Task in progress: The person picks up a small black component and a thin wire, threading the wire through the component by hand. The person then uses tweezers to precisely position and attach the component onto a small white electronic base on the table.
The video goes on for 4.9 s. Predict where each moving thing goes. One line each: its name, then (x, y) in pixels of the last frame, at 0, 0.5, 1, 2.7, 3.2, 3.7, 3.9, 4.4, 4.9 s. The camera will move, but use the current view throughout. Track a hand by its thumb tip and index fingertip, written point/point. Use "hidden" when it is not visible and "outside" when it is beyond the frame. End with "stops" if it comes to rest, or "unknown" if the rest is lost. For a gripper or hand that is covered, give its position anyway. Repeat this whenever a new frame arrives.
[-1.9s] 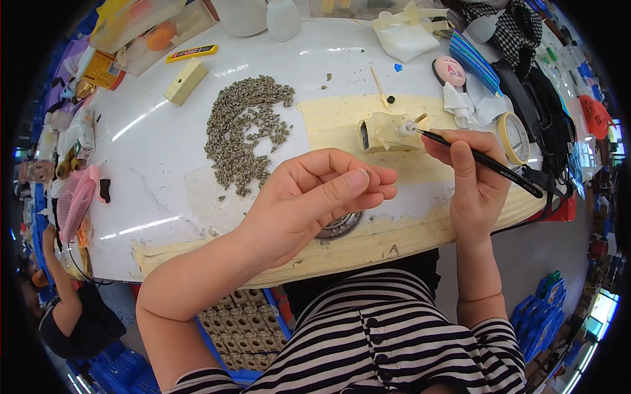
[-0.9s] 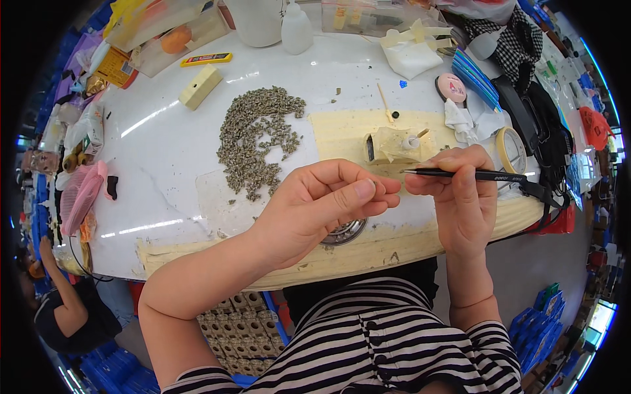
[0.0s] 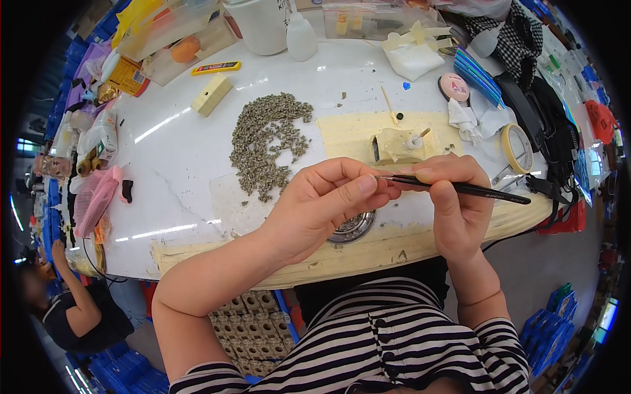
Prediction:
black tweezers: (459, 187) (459, 188) hidden (459, 189) (459, 189) (459, 190) (459, 190) (470, 192) (444, 207)
tiny metal component: (380, 177) (379, 177) (379, 177) (380, 178) (380, 178) (380, 179) (380, 179) (380, 179) (386, 193)
left hand: (364, 177)/(378, 183) (364, 177)/(378, 183) (364, 178)/(377, 183) (363, 178)/(375, 185) (364, 179)/(376, 186) (365, 178)/(376, 186) (365, 178)/(376, 186) (366, 185)/(377, 178) (368, 201)/(376, 190)

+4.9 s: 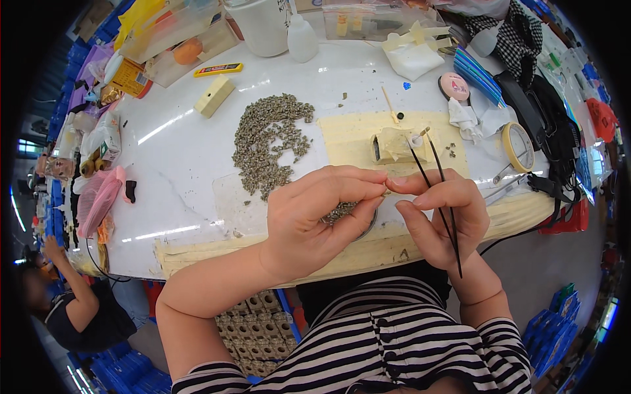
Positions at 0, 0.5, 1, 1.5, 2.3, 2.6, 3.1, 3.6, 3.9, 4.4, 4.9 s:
black tweezers: (445, 205) (449, 206) (445, 205) (442, 209) (443, 209) (444, 210) (442, 203) (449, 201) (470, 194) (457, 159) (473, 196)
tiny metal component: (386, 191) (384, 190) (383, 187) (374, 176) (388, 195) (388, 191) (387, 195) (384, 193) (384, 189) (376, 177) (373, 172)
short wooden stick: (425, 131) (425, 131) (425, 131) (425, 131) (425, 131) (425, 131) (425, 131) (425, 131) (425, 131) (422, 131) (436, 176)
left hand: (369, 199)/(377, 188) (366, 198)/(375, 186) (368, 183)/(379, 191) (357, 168)/(376, 183) (372, 186)/(379, 201) (377, 195)/(386, 198) (377, 204)/(378, 193) (373, 201)/(371, 197) (373, 192)/(375, 196) (361, 177)/(371, 180) (361, 171)/(375, 180)
right hand: (397, 208)/(414, 196) (406, 214)/(422, 197) (406, 210)/(421, 187) (418, 231)/(436, 158) (396, 202)/(406, 188) (398, 199)/(407, 186) (397, 200)/(404, 187) (407, 196)/(414, 178) (440, 179)/(436, 163) (427, 136)/(434, 123) (429, 176)/(440, 160)

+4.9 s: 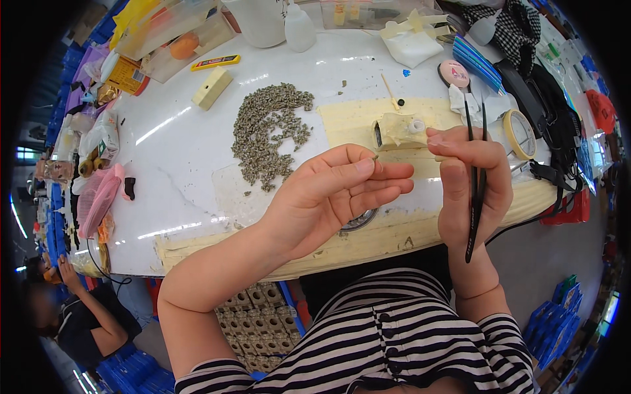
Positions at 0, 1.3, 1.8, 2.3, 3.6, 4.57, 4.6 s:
black tweezers: (478, 179) (462, 187) (463, 186) (484, 180) (504, 212) (481, 207) (485, 205)
short wooden stick: (441, 159) (422, 170) (423, 170) (451, 155) (427, 129) stops
right hand: (433, 160)/(443, 143) (409, 175)/(425, 159) (411, 175)/(426, 160) (443, 155)/(452, 145) (492, 204)/(485, 172) (473, 184)/(472, 163) (477, 182)/(478, 162)

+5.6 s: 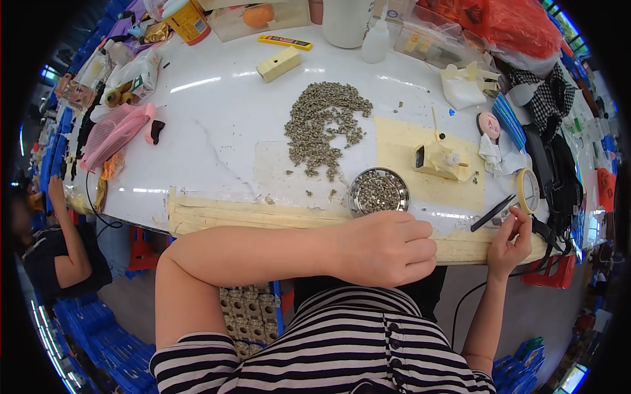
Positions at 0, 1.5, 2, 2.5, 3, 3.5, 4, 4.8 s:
tiny metal component: hidden hidden hidden hidden (309, 194) (328, 164) (402, 136) (415, 174)
right hand: (512, 216)/(511, 209) (520, 211)/(519, 213) (523, 210)/(516, 215) (520, 207)/(513, 215) (533, 215)/(528, 212) (524, 213)/(520, 209) (430, 168)/(439, 157) (418, 173)/(429, 169)

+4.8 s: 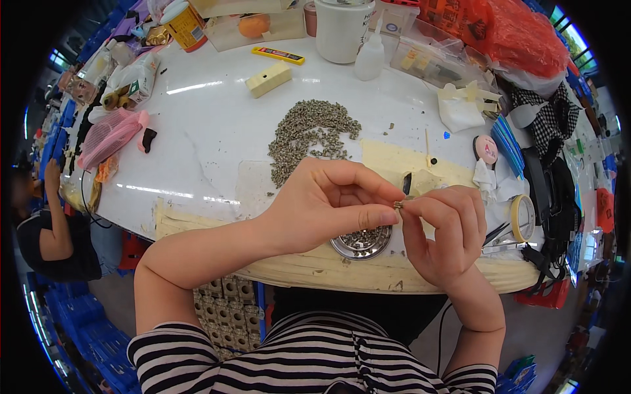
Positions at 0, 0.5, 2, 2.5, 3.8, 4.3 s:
left hand: (386, 213)/(396, 199) (380, 216)/(387, 199) (371, 206)/(379, 195) (371, 208)/(379, 194) (379, 220)/(380, 211) (374, 219)/(380, 209)
right hand: (403, 204)/(414, 201) (401, 208)/(407, 201) stops

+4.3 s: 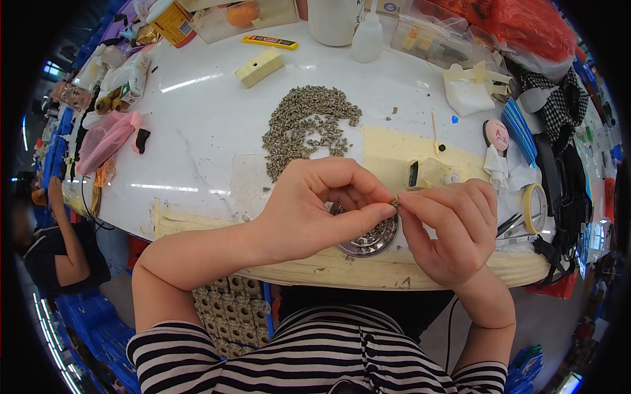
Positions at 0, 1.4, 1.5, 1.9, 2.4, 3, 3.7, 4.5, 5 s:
left hand: (377, 214)/(383, 203) (376, 213)/(380, 203) (375, 214)/(381, 201) (373, 210)/(379, 200) (373, 210)/(383, 199) (371, 204)/(377, 197) stops
right hand: (408, 208)/(408, 196) (411, 206)/(409, 198) (411, 206)/(409, 198) (407, 210)/(406, 199) (404, 208)/(407, 198) (493, 184)/(503, 174) (398, 226)/(402, 202) (395, 224)/(397, 193) (396, 221)/(400, 190)

